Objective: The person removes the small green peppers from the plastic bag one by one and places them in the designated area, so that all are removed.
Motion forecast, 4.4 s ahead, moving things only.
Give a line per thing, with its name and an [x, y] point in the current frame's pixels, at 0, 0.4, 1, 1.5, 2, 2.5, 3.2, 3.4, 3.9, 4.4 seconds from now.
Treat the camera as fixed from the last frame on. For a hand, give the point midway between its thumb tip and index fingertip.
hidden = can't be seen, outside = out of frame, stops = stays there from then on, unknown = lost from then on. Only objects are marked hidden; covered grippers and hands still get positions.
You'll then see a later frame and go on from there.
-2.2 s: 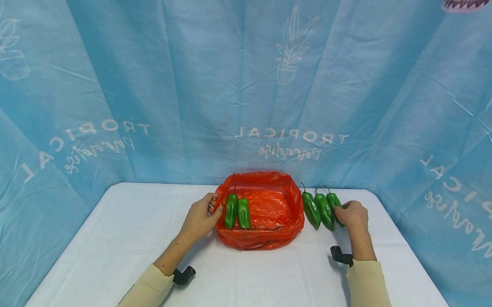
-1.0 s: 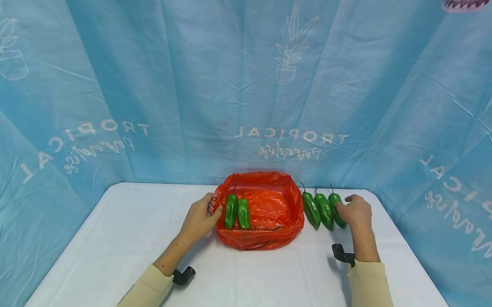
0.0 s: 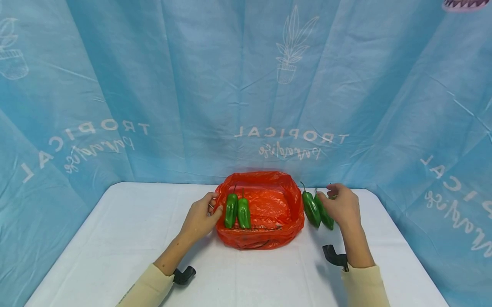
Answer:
right hand: [317, 190] [305, 190] [287, 193] [272, 198] [261, 203] [249, 208] [239, 210] [236, 214] [239, 214] [242, 216]

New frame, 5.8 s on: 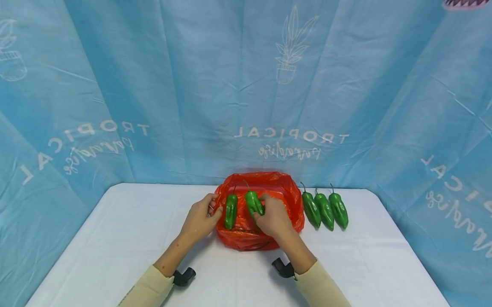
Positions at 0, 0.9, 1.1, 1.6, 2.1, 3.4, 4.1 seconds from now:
small green pepper: [255, 206] [270, 201] [275, 201] [286, 199] [300, 199] [341, 203] [351, 204]
right hand: [250, 207] [265, 200] [271, 200] [281, 198] [295, 199] [338, 202] [349, 203]

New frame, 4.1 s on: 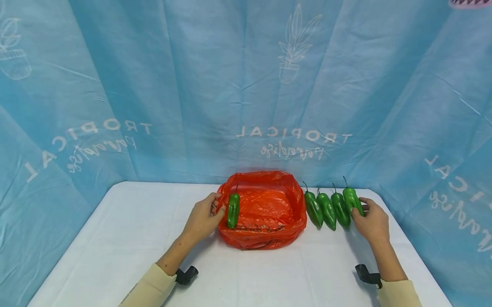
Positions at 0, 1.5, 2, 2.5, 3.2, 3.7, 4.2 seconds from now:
right hand: [351, 203] [353, 211] [353, 207] [346, 202] [326, 199] [305, 200] [287, 202]

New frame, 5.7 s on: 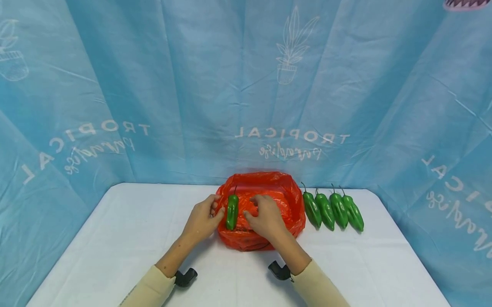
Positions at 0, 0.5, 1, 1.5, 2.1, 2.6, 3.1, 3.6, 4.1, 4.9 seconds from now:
small green pepper: [232, 211] [232, 211] [232, 211] [233, 211] [234, 210] [235, 209] [238, 210] [243, 209] [248, 208] [257, 200]
right hand: [241, 206] [234, 205] [231, 207] [228, 211] [229, 212] [231, 213] [233, 214] [238, 215] [243, 211] [252, 199]

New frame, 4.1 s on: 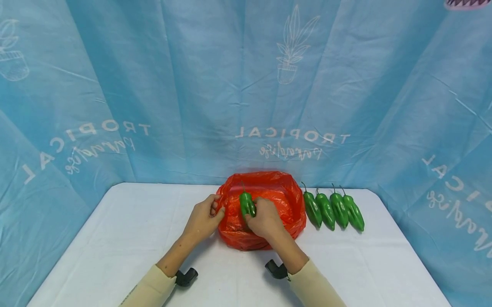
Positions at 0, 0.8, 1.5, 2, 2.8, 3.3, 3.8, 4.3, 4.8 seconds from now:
small green pepper: [248, 208] [258, 199] [271, 197] [283, 197] [306, 199] [324, 203] [340, 202] [350, 201] [358, 203]
right hand: [243, 211] [253, 199] [266, 195] [279, 195] [303, 197] [320, 203] [337, 202] [348, 200] [357, 201]

